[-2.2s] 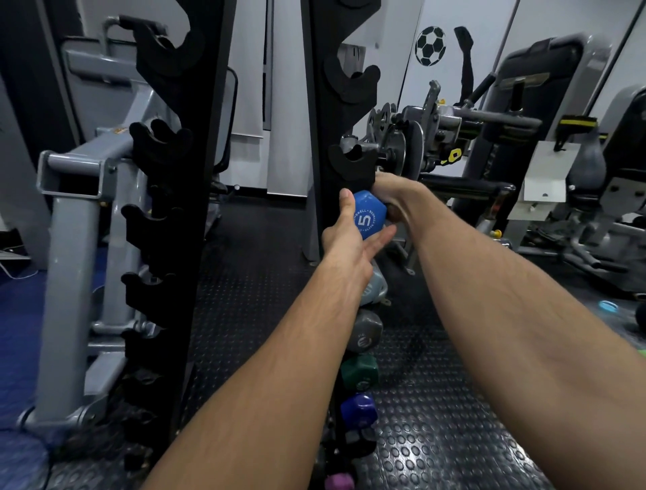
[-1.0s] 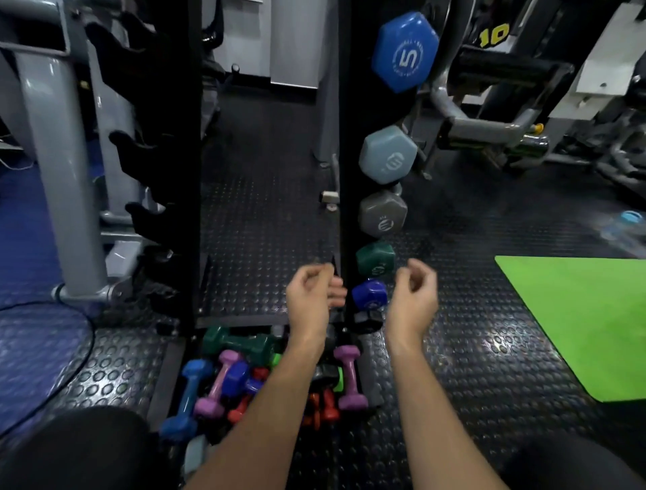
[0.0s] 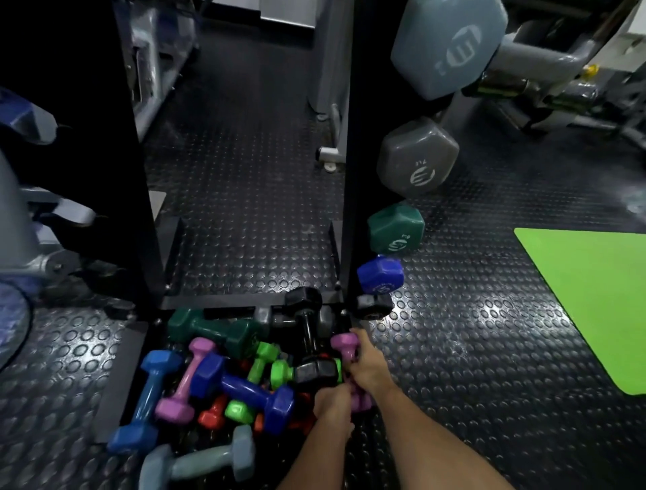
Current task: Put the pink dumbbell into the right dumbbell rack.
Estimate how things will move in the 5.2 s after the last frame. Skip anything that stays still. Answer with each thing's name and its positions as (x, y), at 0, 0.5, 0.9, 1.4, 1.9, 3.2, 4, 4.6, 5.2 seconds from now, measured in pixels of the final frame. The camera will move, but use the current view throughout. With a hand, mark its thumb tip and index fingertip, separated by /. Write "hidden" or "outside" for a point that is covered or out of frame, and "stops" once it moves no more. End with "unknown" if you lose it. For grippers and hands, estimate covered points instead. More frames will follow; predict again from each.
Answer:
pink dumbbell: (349, 366) (353, 369) (429, 419) hidden hidden hidden hidden hidden hidden
left hand: (354, 389)/(356, 394) (357, 400)/(360, 394) (372, 396)/(375, 390) (466, 311)/(417, 288) unknown
right hand: (347, 360)/(347, 336) (349, 366)/(349, 334) (381, 351)/(393, 315) (514, 230)/(595, 197) unknown

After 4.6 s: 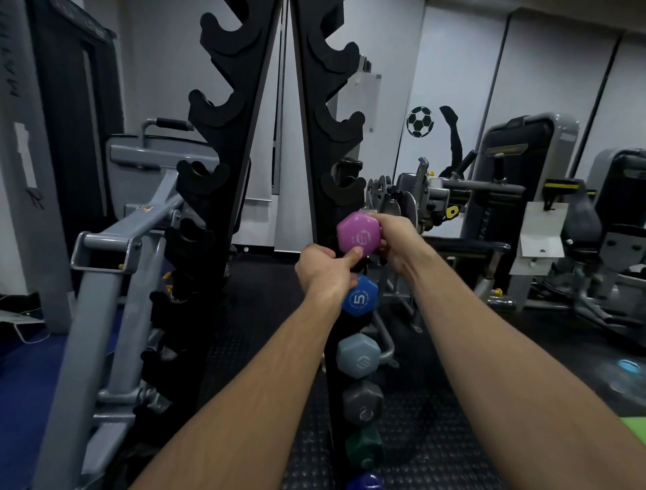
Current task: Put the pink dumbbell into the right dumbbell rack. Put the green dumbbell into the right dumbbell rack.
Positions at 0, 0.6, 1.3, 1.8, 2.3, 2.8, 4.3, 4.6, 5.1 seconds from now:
left hand: (359, 249)/(336, 254) (318, 393)/(321, 392) outside outside outside outside outside outside outside
right hand: (366, 218)/(357, 221) (349, 394)/(346, 386) outside outside outside outside outside outside outside

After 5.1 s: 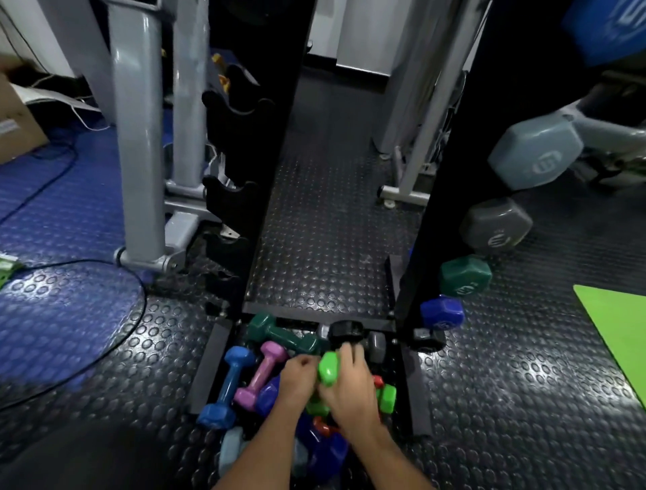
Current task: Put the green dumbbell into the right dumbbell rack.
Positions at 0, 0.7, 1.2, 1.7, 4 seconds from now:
bright green dumbbell: (325, 381) (419, 280) outside outside outside
left hand: (317, 362)/(322, 364) (398, 306)/(413, 293) unknown
right hand: (321, 383)/(333, 357) (426, 267)/(466, 225) unknown

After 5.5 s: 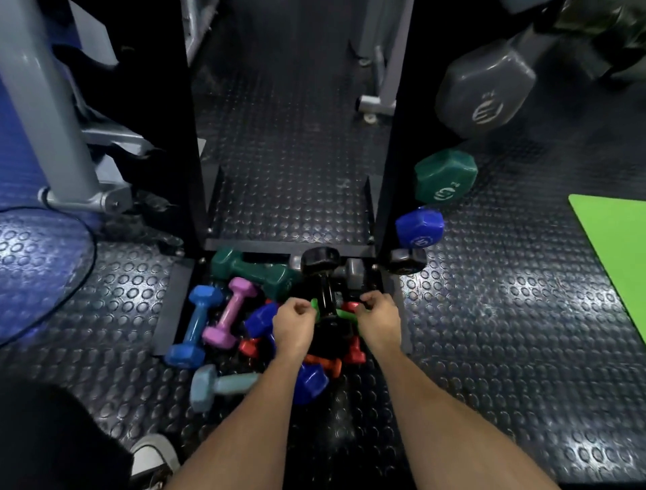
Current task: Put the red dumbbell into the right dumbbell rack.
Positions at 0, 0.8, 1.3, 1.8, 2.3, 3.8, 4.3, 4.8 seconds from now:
red dumbbell: (354, 341) (354, 341) (380, 338) (416, 259) hidden hidden hidden hidden
bright green dumbbell: (341, 314) (347, 314) (364, 306) stops
left hand: (312, 310)/(314, 307) (305, 321)/(313, 313) (344, 317)/(353, 311) (384, 261)/(393, 258) unknown
right hand: (360, 306)/(360, 300) (347, 346)/(372, 310) (372, 345)/(385, 332) (438, 256)/(441, 240) unknown

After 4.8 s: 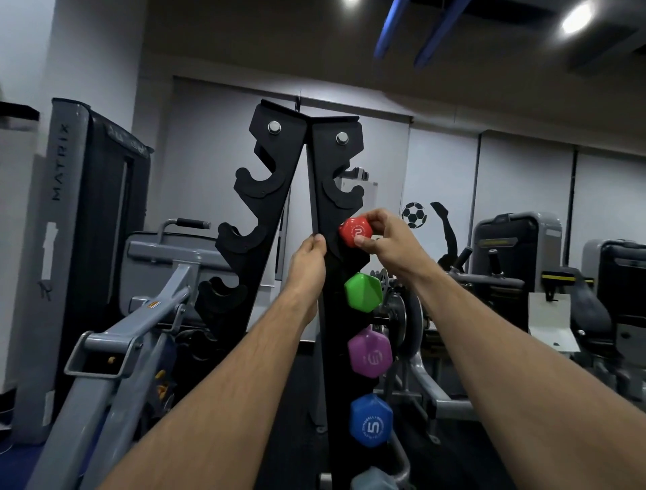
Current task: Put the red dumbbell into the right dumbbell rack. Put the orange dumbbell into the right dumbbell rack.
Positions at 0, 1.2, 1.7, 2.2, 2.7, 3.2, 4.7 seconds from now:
left hand: (320, 238)/(327, 238) (332, 257)/(327, 236) (331, 256)/(332, 238) (311, 388)/(306, 371) outside outside outside
right hand: (353, 241)/(358, 222) (351, 242)/(357, 223) (352, 241)/(360, 218) (360, 405)/(368, 376) outside outside outside

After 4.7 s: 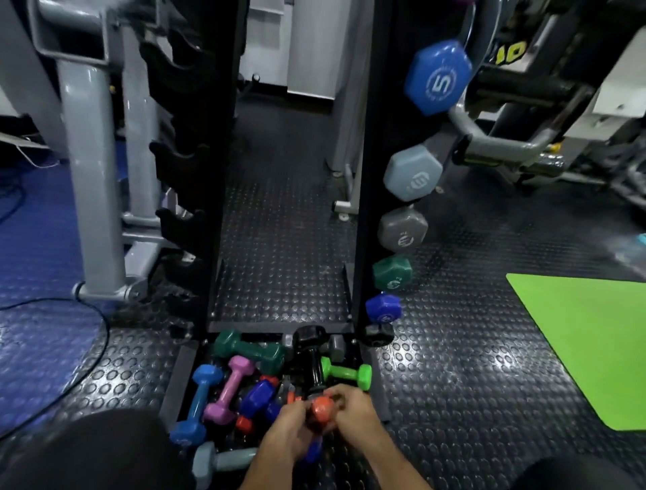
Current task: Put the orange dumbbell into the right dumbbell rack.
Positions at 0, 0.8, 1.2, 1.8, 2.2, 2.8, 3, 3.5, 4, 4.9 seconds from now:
orange dumbbell: (313, 407) (420, 158) hidden hidden hidden hidden hidden hidden hidden hidden

